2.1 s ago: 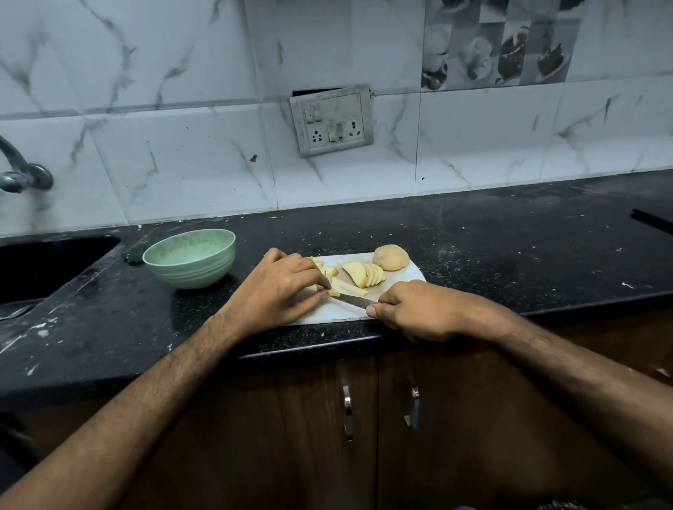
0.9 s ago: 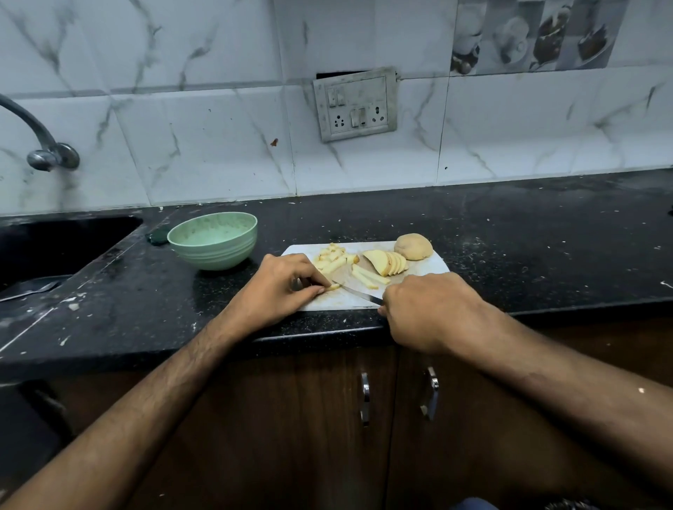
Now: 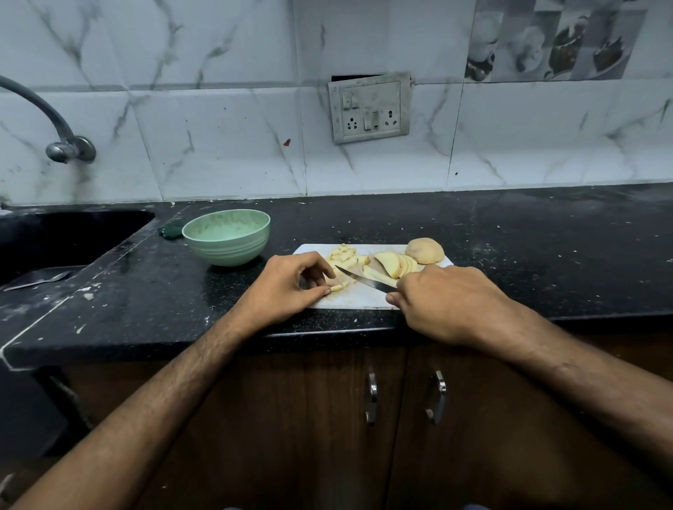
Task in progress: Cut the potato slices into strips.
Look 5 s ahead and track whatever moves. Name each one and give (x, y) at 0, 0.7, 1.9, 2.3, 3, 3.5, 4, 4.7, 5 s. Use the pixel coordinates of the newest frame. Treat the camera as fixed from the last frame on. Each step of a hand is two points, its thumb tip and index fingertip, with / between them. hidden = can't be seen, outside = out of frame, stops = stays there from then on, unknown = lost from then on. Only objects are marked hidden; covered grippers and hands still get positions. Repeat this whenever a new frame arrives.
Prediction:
knife with red handle: (381, 286) (371, 296) (407, 225) (405, 228) (402, 230) (400, 232) (391, 235) (399, 280) (389, 295)
short potato strip: (335, 287) (333, 289) (342, 284) (342, 273) hidden hidden hidden hidden hidden
potato strip: (376, 281) (376, 281) (376, 281) (376, 281) (379, 282) (375, 293) (372, 287) (355, 287) (332, 289)
left hand: (329, 290)/(331, 277) (330, 291)/(323, 264) (346, 286)/(359, 283) (347, 259)/(353, 258) (370, 278)/(376, 275) (370, 286)/(362, 279) (362, 284)/(348, 278) (343, 287)/(351, 279) (321, 292)/(334, 286)
right hand: (385, 288)/(409, 300) (374, 298)/(398, 310) (406, 233)/(418, 260) (406, 234)/(415, 260) (403, 237)/(414, 261) (401, 239)/(413, 265) (395, 244)/(410, 270) (403, 283)/(423, 300) (397, 297)/(425, 314)

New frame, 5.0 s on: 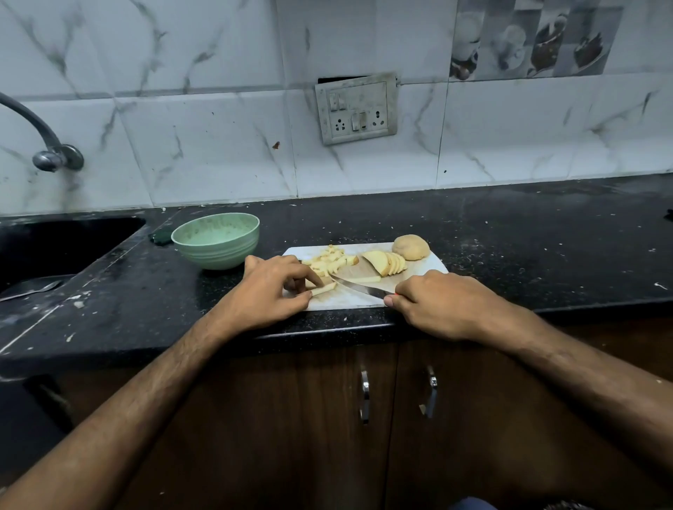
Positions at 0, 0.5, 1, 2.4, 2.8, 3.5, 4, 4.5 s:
knife with red handle: (376, 292) (365, 303) (357, 292) (343, 298) (338, 289) (335, 301) (358, 275) (389, 264)
potato strip: (322, 289) (320, 291) (320, 291) (316, 293) (310, 295) (309, 295) (325, 287) (325, 287)
left hand: (311, 292)/(323, 286) (307, 296)/(322, 288) (304, 297)/(320, 290) (306, 298)/(308, 296) (304, 299)/(306, 292) (303, 299)/(294, 280) (313, 286)/(318, 257) (321, 277)/(325, 260)
right hand: (384, 295)/(412, 310) (372, 305)/(388, 310) (359, 294)/(380, 304) (347, 301)/(371, 313) (340, 293)/(360, 305) (336, 301)/(358, 312) (363, 273)/(381, 276) (396, 265)/(413, 262)

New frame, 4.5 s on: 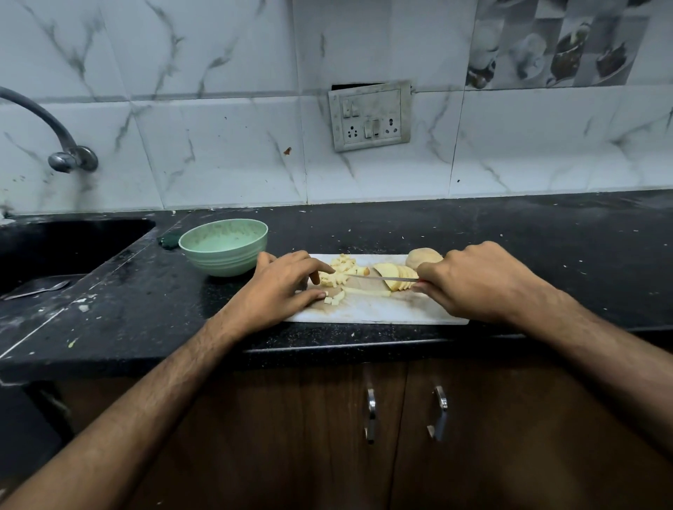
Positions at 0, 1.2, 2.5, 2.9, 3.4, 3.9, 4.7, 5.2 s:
knife with red handle: (400, 279) (381, 251) (384, 249) (384, 249) (400, 290) (396, 317) (396, 312) (379, 321)
long potato strip: (367, 292) (367, 292) (376, 283) (364, 292) (360, 298) (358, 300) (348, 303) (345, 304)
left hand: (328, 289)/(333, 272) (327, 270)/(332, 266) (364, 266)/(358, 266) (347, 286)/(346, 284) (343, 300)/(355, 291) (342, 305)/(357, 295) (343, 308)/(346, 299) (342, 309)/(342, 303)
right hand: (408, 281)/(425, 277) (388, 260)/(404, 289) (389, 258)/(403, 288) (390, 257)/(404, 289) (408, 294)/(429, 316) (404, 324)/(415, 332) (400, 314)/(416, 327) (384, 327)/(399, 337)

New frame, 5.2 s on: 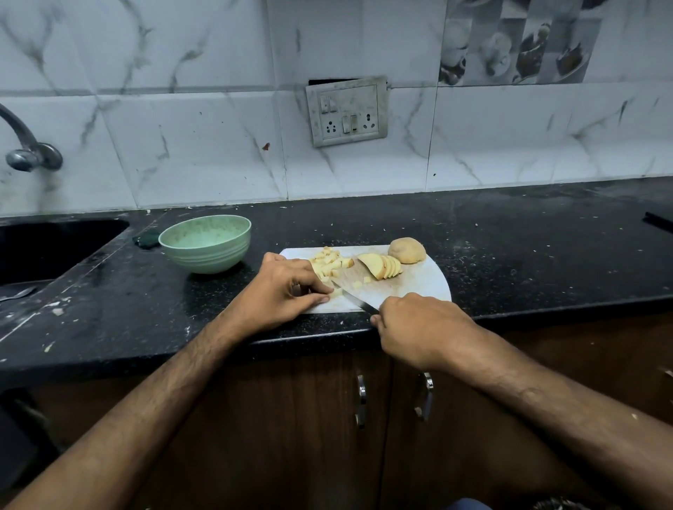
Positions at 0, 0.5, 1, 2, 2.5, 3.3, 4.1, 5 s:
knife with red handle: (367, 307) (361, 303) (362, 298) (353, 301) (359, 306) (385, 221) stops
left hand: (329, 299)/(329, 293) (324, 297)/(327, 289) (323, 300)/(321, 292) (319, 299)/(317, 295) (321, 301)/(317, 295) (340, 277)/(346, 273) (359, 270)/(358, 249) (368, 260)/(372, 255)
right hand: (372, 313)/(386, 322) (364, 307)/(382, 318) (368, 302)/(387, 317) (357, 305)/(375, 316) (371, 314)/(383, 322) (388, 229)/(392, 254) (386, 232)/(390, 259) (390, 230)/(395, 256)

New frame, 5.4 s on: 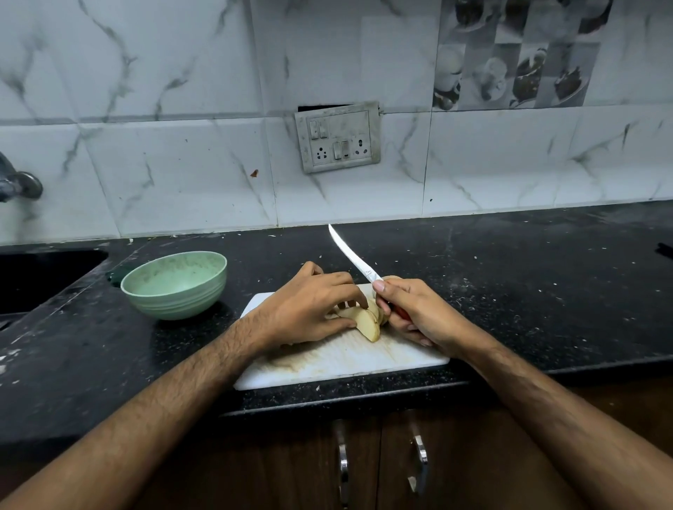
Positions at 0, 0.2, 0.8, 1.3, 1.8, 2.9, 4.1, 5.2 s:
knife with red handle: (369, 273) (369, 275) (379, 276) (390, 330) (405, 349) (392, 326) (377, 328) (387, 348)
potato slice: (365, 324) (367, 330) (356, 341) (348, 357) (358, 351) (370, 330) stops
left hand: (359, 318)/(362, 302) (358, 320)/(357, 308) (330, 315)/(332, 324) (338, 363)/(333, 347) (351, 356)/(345, 340) (368, 336)/(354, 325) (364, 335)/(353, 330) (361, 335)/(352, 331)
right hand: (377, 279)/(385, 310) (378, 283)/(388, 314) (383, 282)/(389, 314) (395, 336)/(422, 368) (414, 351)/(445, 374) (396, 328)/(415, 346) (382, 337)/(387, 335) (391, 349)/(406, 356)

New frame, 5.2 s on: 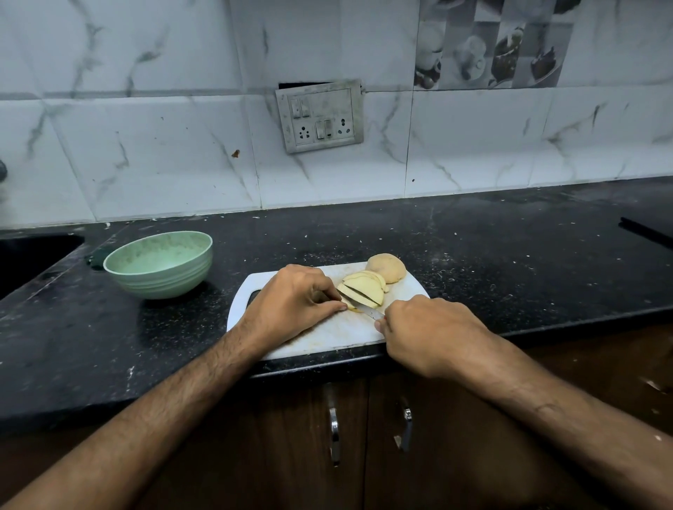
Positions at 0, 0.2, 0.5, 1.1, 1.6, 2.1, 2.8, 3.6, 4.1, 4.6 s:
knife with red handle: (373, 314) (371, 316) (367, 318) (371, 311) (375, 315) (401, 324) (390, 321) (376, 329) stops
thin potato edge strip: hidden hidden (347, 305) (349, 304) (346, 303) (342, 302) (344, 315) (338, 316) (336, 318) (332, 319)
left hand: (348, 306)/(339, 302) (349, 305)/(339, 302) (349, 305)/(338, 303) (349, 308)/(338, 307) (348, 302)/(341, 290) (345, 300)/(344, 289) (338, 318)/(339, 309) (334, 321)/(335, 317) (328, 321)/(333, 318) (330, 321)/(321, 305)
right hand: (377, 314)/(391, 322) (382, 323)/(387, 326) (378, 329)/(380, 327) (381, 318)/(386, 314) (383, 317)/(402, 337) (409, 326)/(430, 335) (394, 323)/(421, 340) (380, 332)/(398, 340) stops

